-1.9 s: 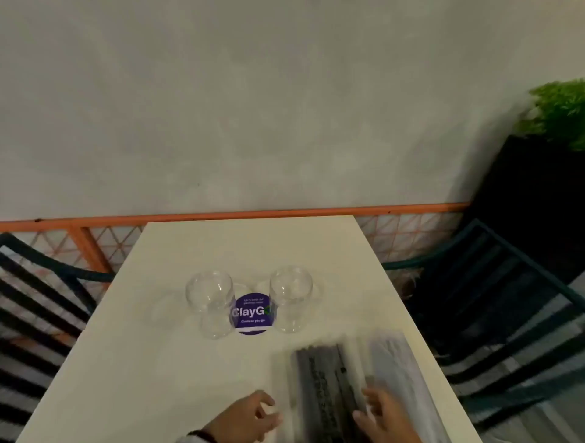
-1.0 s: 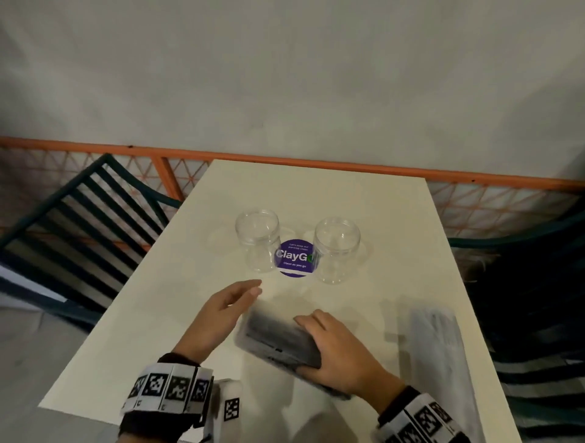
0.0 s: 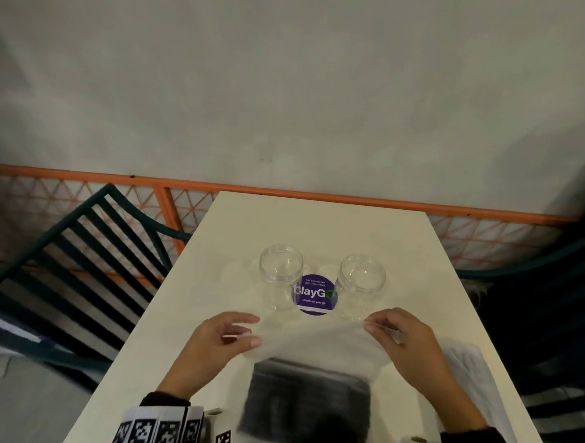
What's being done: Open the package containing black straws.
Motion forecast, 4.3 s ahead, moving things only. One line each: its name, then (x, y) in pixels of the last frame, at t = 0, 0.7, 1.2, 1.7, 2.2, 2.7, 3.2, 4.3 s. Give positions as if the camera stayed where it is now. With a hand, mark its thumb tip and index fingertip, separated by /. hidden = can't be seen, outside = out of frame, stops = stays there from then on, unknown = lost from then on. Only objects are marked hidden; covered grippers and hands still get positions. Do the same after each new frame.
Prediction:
frosted plastic zip bag: (309, 375) (302, 367) (302, 371) (294, 352) (315, 355) (301, 352) (300, 354) (315, 337)
bundle of black straws: (306, 404) (300, 398) (307, 407) (291, 383) (313, 386) (298, 388) (295, 393) (320, 359)
left hand: (264, 342)/(262, 323) (270, 328)/(272, 329) (245, 316)/(249, 320) (223, 296)/(227, 287) (332, 324)/(331, 322) (254, 318)/(267, 303) (261, 322)/(258, 314) (253, 322)/(247, 316)
right hand: (364, 329)/(366, 331) (266, 326)/(264, 309) (308, 321)/(310, 314) (384, 323)/(383, 326) (366, 332)/(362, 334) (363, 326)/(364, 318) (358, 328)/(351, 325) (375, 319)/(361, 292)

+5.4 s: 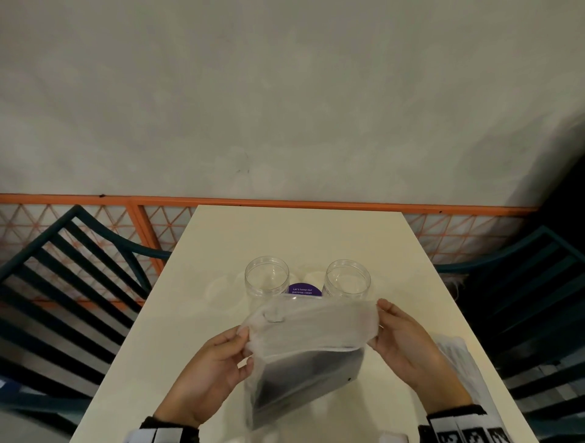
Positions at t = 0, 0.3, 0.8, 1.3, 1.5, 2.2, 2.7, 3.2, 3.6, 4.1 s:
frosted plastic zip bag: (306, 356) (299, 349) (307, 352) (308, 349) (303, 348) (307, 373) (298, 361) (294, 359) (301, 361) (296, 361)
bundle of black straws: (303, 379) (285, 371) (309, 375) (310, 368) (303, 369) (309, 395) (309, 363) (304, 359) (310, 359) (310, 359)
left hand: (252, 334)/(259, 332) (255, 327)/(266, 333) (233, 335)/(242, 333) (242, 351)/(235, 338) (253, 348)/(251, 330) (267, 373)/(248, 340) (244, 348)/(255, 348) (234, 345)/(228, 343) (259, 367)/(249, 342) (250, 362)/(243, 356)
right hand: (371, 306)/(369, 301) (342, 324)/(353, 314) (381, 325)/(358, 303) (370, 321)/(372, 303) (360, 317)/(353, 310) (359, 342)/(361, 329) (359, 349)/(348, 340) (355, 351)/(366, 340) (360, 343)/(362, 318) (349, 353)/(347, 333)

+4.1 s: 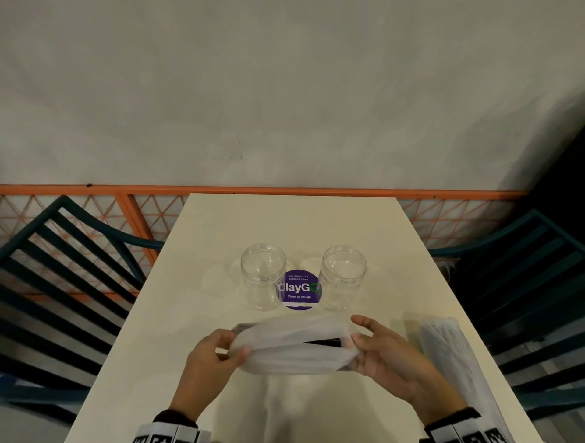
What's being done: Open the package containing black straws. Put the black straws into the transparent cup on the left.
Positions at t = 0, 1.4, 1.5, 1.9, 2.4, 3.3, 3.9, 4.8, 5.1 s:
frosted plastic zip bag: (294, 345) (288, 364) (294, 365) (290, 357) (292, 354) (271, 365) (276, 351) (282, 360) (275, 348)
bundle of black straws: (309, 343) (290, 359) (294, 361) (290, 353) (292, 349) (270, 350) (275, 351) (277, 360) (277, 348)
left hand: (249, 348)/(242, 342) (237, 355)/(228, 342) (242, 364)/(229, 345) (234, 363)/(240, 367) (231, 347)/(256, 325) (262, 346)/(280, 321) (230, 344)/(233, 336) (233, 341)/(237, 329) (231, 333)/(228, 341)
right hand: (347, 336)/(344, 317) (335, 344)/(323, 345) (342, 339)/(330, 339) (335, 350)/(335, 344) (342, 345)/(326, 324) (255, 351)/(251, 333) (292, 344)/(288, 322) (287, 349)/(294, 336) (298, 340)/(294, 313)

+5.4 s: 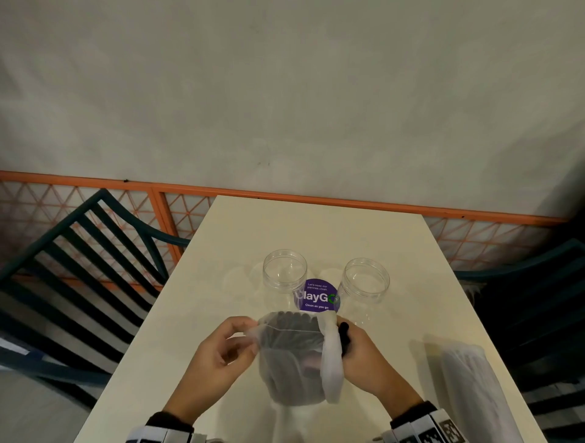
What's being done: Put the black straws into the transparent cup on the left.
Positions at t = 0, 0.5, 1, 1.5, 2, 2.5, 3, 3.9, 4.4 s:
frosted plastic zip bag: (297, 356) (292, 357) (288, 357) (278, 360) (278, 362) (269, 370) (283, 371) (307, 353) (328, 365)
bundle of black straws: (299, 354) (307, 354) (315, 350) (309, 345) (304, 342) (294, 344) (282, 338) (301, 311) (319, 317)
left hand: (260, 348)/(261, 335) (266, 349)/(260, 340) (265, 344)/(263, 348) (254, 336)/(242, 349) (264, 324)/(275, 336) (246, 333)/(265, 338) (228, 322)/(240, 312) (291, 337)/(270, 335) (317, 369)/(304, 366)
right hand: (302, 385)/(307, 340) (311, 359)/(315, 316) (308, 353)/(313, 325) (296, 355)/(310, 311) (286, 372)/(297, 315) (284, 399)/(286, 324) (312, 388)/(304, 329) (325, 339)/(332, 330) (344, 345)/(357, 344)

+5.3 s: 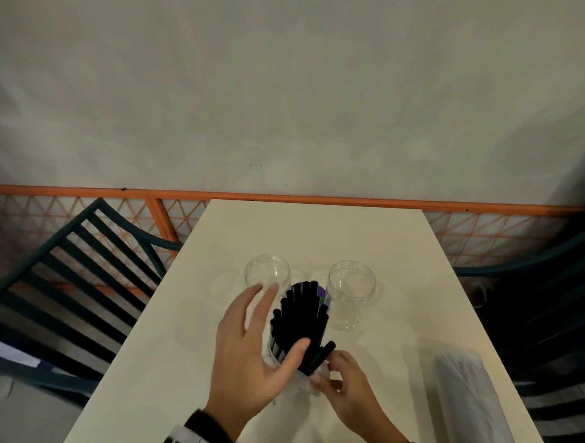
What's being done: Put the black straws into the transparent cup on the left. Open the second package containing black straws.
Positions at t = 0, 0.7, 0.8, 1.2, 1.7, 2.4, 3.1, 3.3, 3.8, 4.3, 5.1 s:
frosted plastic zip bag: (306, 377) (300, 374) (299, 373) (293, 372) (341, 240) (318, 214) (302, 202) (300, 203) (284, 214) (271, 237) (245, 268)
bundle of black straws: (300, 329) hidden hidden hidden (277, 246) (283, 237) (276, 236) (270, 234) (262, 243) (273, 259) (273, 259)
left hand: (305, 340)/(276, 287) (307, 329)/(306, 309) (291, 317)/(292, 314) (283, 317)/(286, 315) (253, 249)/(252, 216) (284, 275)/(258, 247) (282, 268)/(265, 268) (283, 270)/(264, 254) (280, 281)/(261, 254) (250, 257)/(251, 242) (201, 276)/(216, 259)
right hand: (311, 377)/(310, 357) (293, 379)/(288, 359) (288, 380)/(280, 358) (279, 384)/(283, 350) (329, 263)/(328, 243) (304, 247)/(295, 231) (286, 248)/(273, 232) (283, 253)/(271, 236) (269, 269)/(260, 257) (294, 279)/(291, 256) (285, 280)/(287, 270)

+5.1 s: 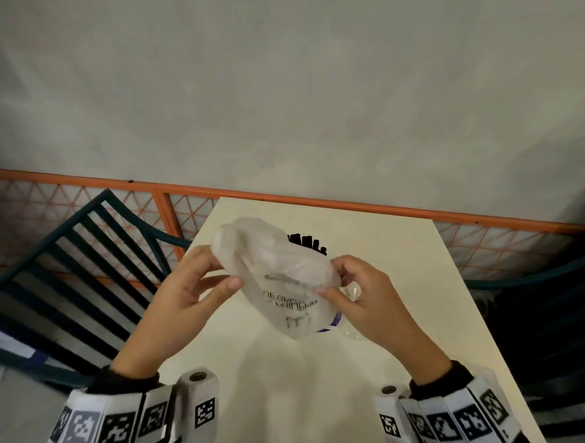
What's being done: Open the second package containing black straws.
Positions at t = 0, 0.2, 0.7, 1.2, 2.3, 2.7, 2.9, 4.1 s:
frosted plastic zip bag: (279, 277) (280, 319) (286, 441) (214, 410) (203, 419) (214, 424) (211, 405) (220, 426)
straw package with black zipper: (489, 424) (489, 424) (489, 424) (489, 424) (489, 424) (489, 424) (489, 424) outside
left hand: (242, 285)/(250, 266) (208, 334)/(198, 337) outside/(253, 440) (131, 421)/(136, 406) outside/(192, 415) outside/(204, 427) (193, 429)/(193, 418) (364, 425)/(340, 381)
right hand: (315, 290)/(318, 280) (349, 323)/(363, 333) (323, 420)/(316, 389) (309, 417)/(311, 415) (216, 440)/(233, 411) (237, 423)/(231, 410) (355, 418)/(349, 403) outside/(417, 411)

